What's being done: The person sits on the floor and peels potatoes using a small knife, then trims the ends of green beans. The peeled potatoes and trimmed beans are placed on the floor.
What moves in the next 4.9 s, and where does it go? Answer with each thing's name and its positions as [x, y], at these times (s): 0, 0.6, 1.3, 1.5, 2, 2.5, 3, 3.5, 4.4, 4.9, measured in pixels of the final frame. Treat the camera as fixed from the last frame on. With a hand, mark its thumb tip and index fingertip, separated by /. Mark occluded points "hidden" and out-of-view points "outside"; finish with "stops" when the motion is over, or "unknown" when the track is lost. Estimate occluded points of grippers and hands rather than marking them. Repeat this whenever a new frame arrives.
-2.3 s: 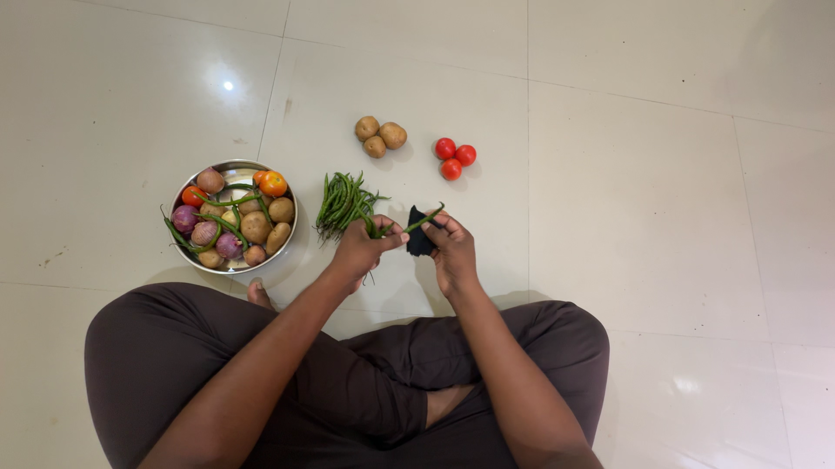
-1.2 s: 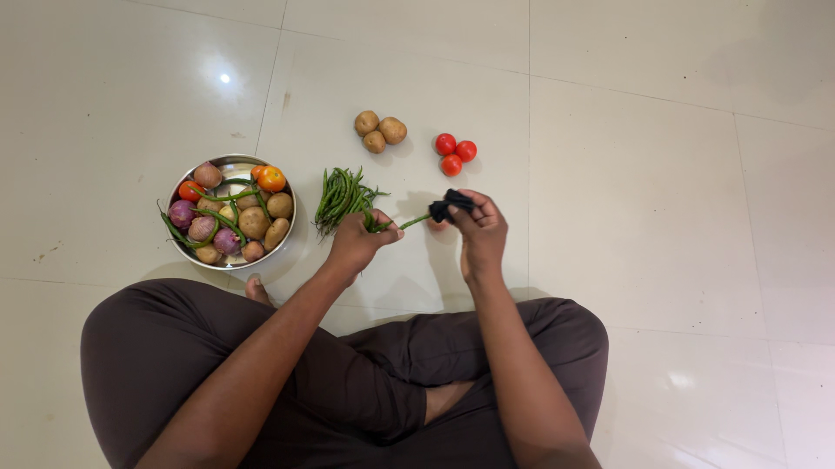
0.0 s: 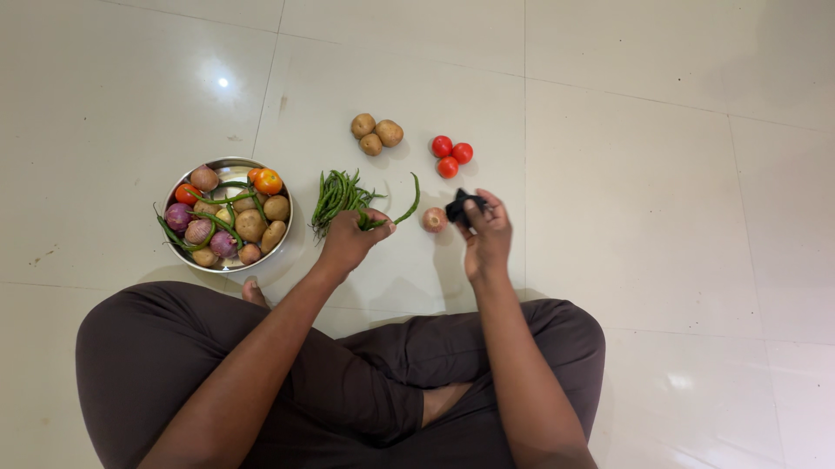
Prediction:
small black cloth: [463, 206] [414, 227] [433, 218] [435, 214] [414, 224] [406, 229] [422, 224] [426, 221] [408, 227] [410, 224]
long curved green chili: [412, 205] [424, 209] [410, 229] [411, 224] [422, 216] [421, 214] [419, 215] [429, 218] [415, 220] [422, 204]
left hand: [392, 228]/[389, 230] [394, 234]/[392, 235] [400, 238]/[395, 240] [400, 237]/[397, 237] [399, 241]/[396, 238] [394, 245]/[387, 241] [400, 242]/[388, 240] [407, 240]/[402, 241] [397, 239]/[393, 238] [397, 240]/[388, 238]
right hand: [469, 204]/[479, 192] [416, 226]/[420, 209] [434, 216]/[444, 198] [438, 211]/[447, 198] [419, 219]/[418, 207] [407, 229]/[408, 216] [425, 218]/[423, 208] [432, 217]/[432, 205] [407, 228]/[404, 216] [406, 228]/[407, 212]

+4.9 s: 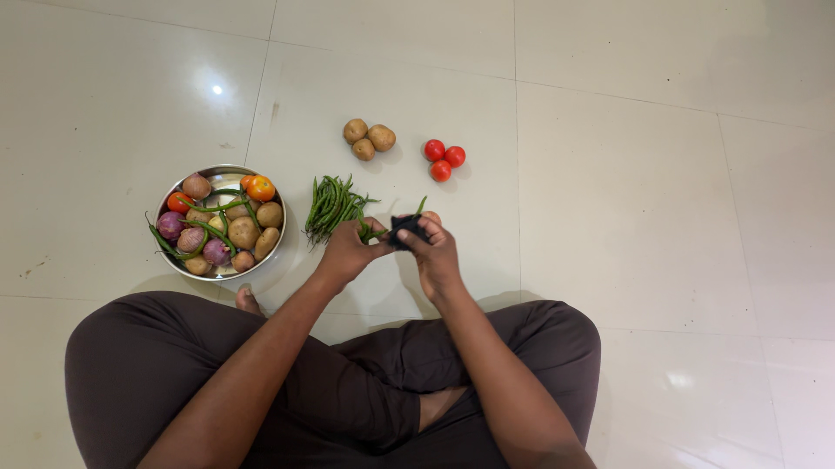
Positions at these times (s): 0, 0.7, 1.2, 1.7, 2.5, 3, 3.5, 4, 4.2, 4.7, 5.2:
small black cloth: [406, 231] [423, 225] [418, 227] [403, 233] [420, 228] [442, 217] [422, 226] [389, 256] [393, 259] stops
small bunch of green chilies: [367, 232] [368, 234] [366, 232] [364, 233] [369, 237] [319, 209] [319, 204] [380, 245] [378, 238] [385, 242] [387, 243]
long curved green chili: [417, 211] [404, 233] [419, 223] [422, 220] [402, 240] [331, 206] [329, 200] hidden hidden hidden hidden
left hand: [393, 246]/[384, 245] [393, 241]/[392, 244] [394, 242]/[390, 243] [387, 242]/[386, 246] [395, 250]/[385, 242] [338, 213]/[326, 209] [335, 201]/[329, 203] [385, 223]/[397, 238] [396, 236]/[408, 236] outside outside
right hand: [401, 234]/[402, 219] [422, 222]/[422, 210] [420, 224]/[418, 210] [399, 238]/[398, 222] [419, 224]/[415, 215] [443, 214]/[437, 209] [421, 222]/[416, 211] [378, 260]/[382, 245] [378, 261]/[380, 247] [375, 257]/[382, 259] [377, 258]/[388, 257]

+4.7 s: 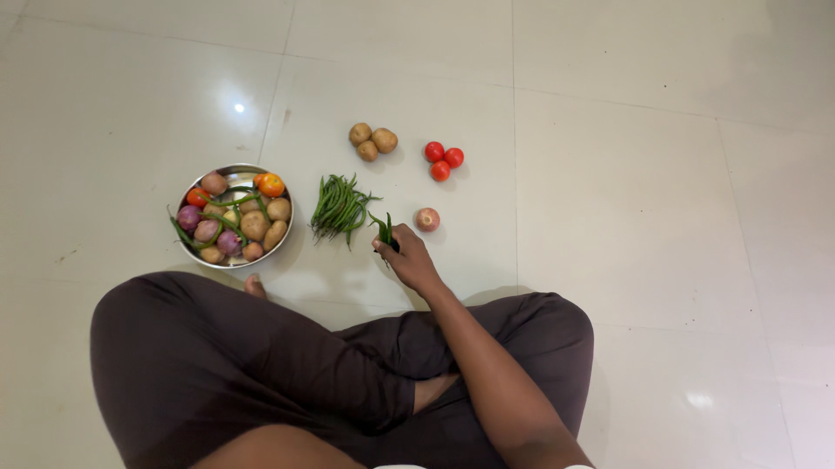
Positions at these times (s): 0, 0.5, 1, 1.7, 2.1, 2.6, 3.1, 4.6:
small black cloth: [394, 244] [395, 243] [384, 241] [388, 242] [385, 246] [399, 239] [398, 242] [410, 219]
small bunch of green chilies: [385, 231] [387, 232] [372, 229] [376, 232] [374, 234] [390, 226] [384, 221] [354, 214]
left hand: [409, 443]/[423, 426] outside outside outside outside [345, 213]/[339, 208] [393, 222]/[408, 225] [383, 218]/[381, 215]
right hand: [375, 244]/[382, 247] [377, 246]/[388, 246] [364, 245]/[373, 243] [367, 244]/[376, 242] [367, 249]/[374, 247] [381, 241]/[385, 239] [386, 245]/[383, 241] [417, 211]/[405, 198]

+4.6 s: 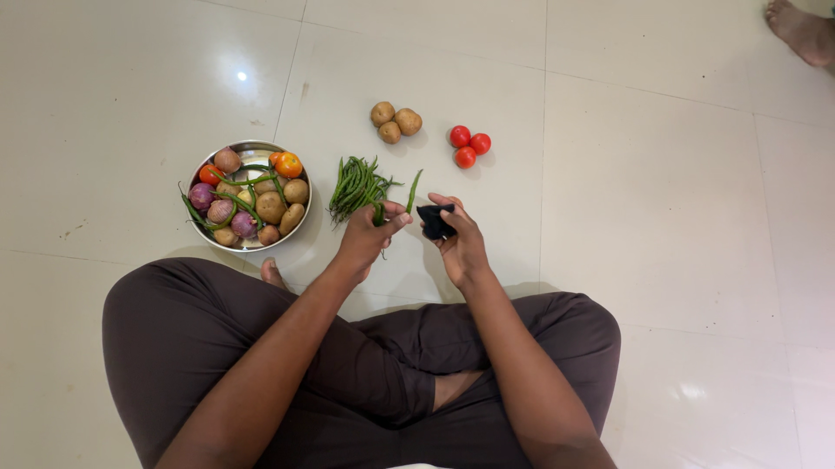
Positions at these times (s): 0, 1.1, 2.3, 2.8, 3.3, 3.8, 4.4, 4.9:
small black cloth: [436, 221] [434, 220] [425, 229] [431, 227] [442, 224] [430, 222] [420, 230] [425, 228]
small bunch of green chilies: [378, 214] [389, 224] [384, 224] [381, 225] [388, 230] [381, 226] stops
slender green chili: [412, 191] [440, 207] [436, 215] [428, 209] [426, 220] [431, 213] [431, 228] [431, 219]
left hand: [408, 219]/[405, 215] [412, 229]/[409, 225] stops
right hand: [444, 214]/[431, 199] [428, 215]/[434, 196] [418, 226]/[424, 205] [432, 218]/[434, 201] [435, 216]/[444, 196] [428, 217]/[432, 199] [416, 232]/[421, 206] [416, 227]/[424, 208]

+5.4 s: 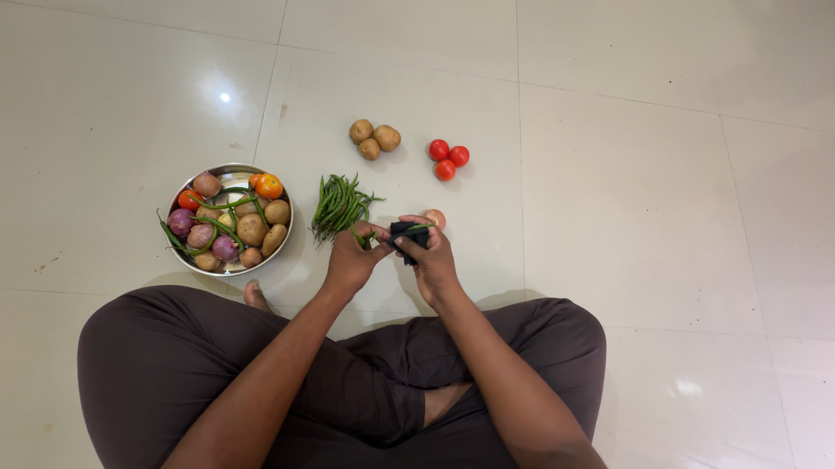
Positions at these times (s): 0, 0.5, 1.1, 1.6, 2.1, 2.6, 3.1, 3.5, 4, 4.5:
small black cloth: [408, 240] [434, 227] [426, 230] [429, 226] [425, 220] [411, 224] [429, 225] [432, 222] [417, 229] [411, 232]
small bunch of green chilies: [363, 240] [357, 237] [322, 216] [317, 211] [347, 210] [356, 217] [373, 216] [382, 220] [368, 222] [372, 221]
slender green chili: [415, 228] [402, 224] [331, 211] hidden hidden hidden hidden hidden hidden hidden
green chili with hooked tip: hidden hidden hidden hidden hidden [395, 209] [402, 233] [409, 226] [413, 219] [420, 214]
left hand: [394, 246]/[390, 240] [383, 238]/[382, 237] [337, 217]/[324, 218] [342, 213]/[325, 210] [356, 217]/[364, 212] [381, 227]/[379, 225] [390, 234]/[392, 243] [396, 239]/[399, 245] [393, 242]/[388, 240] [391, 242]/[388, 243]
right hand: [400, 240]/[405, 220] [424, 220]/[429, 210] [416, 223]/[420, 215] [423, 218]/[426, 206] [430, 215]/[425, 204] [410, 224]/[409, 207] [420, 221]/[421, 209] [422, 217]/[426, 204] [412, 223]/[409, 213] [400, 228]/[399, 221]

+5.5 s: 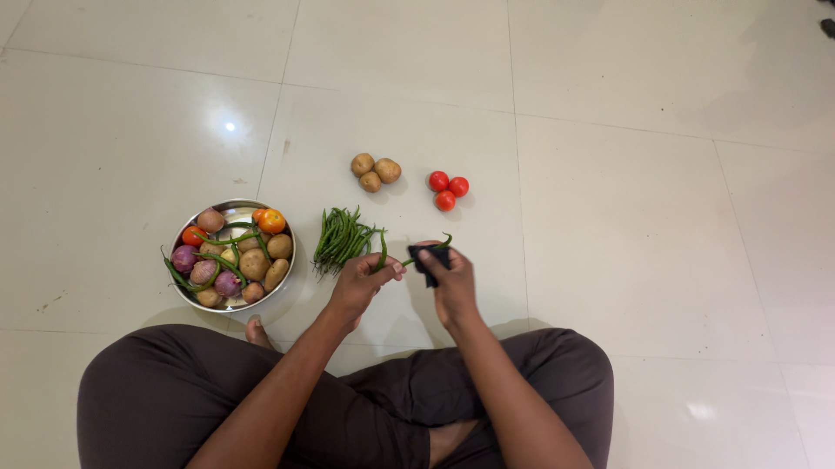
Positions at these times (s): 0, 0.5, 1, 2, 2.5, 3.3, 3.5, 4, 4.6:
small black cloth: [429, 262] [417, 268] [435, 260] [464, 245] [433, 259] [422, 262] [433, 258] [427, 260] [444, 254]
green chili with hooked tip: [429, 250] [433, 249] [425, 258] [407, 239] [408, 263] [419, 246] [416, 257] [410, 262] [417, 258]
left hand: [396, 270]/[401, 271] [398, 273]/[397, 274] [408, 284]/[404, 279] [394, 265]/[388, 263] [402, 276]/[390, 275] [405, 271]/[402, 270] [406, 273]/[400, 271] [404, 279]/[392, 275] [400, 267]/[402, 277]
right hand: [423, 253]/[421, 246] [407, 264]/[405, 260] [431, 250]/[425, 247] [459, 240]/[457, 232] [427, 249]/[422, 244] [416, 254]/[410, 248] [430, 250]/[424, 244] [419, 254]/[417, 248] [436, 247]/[435, 234]

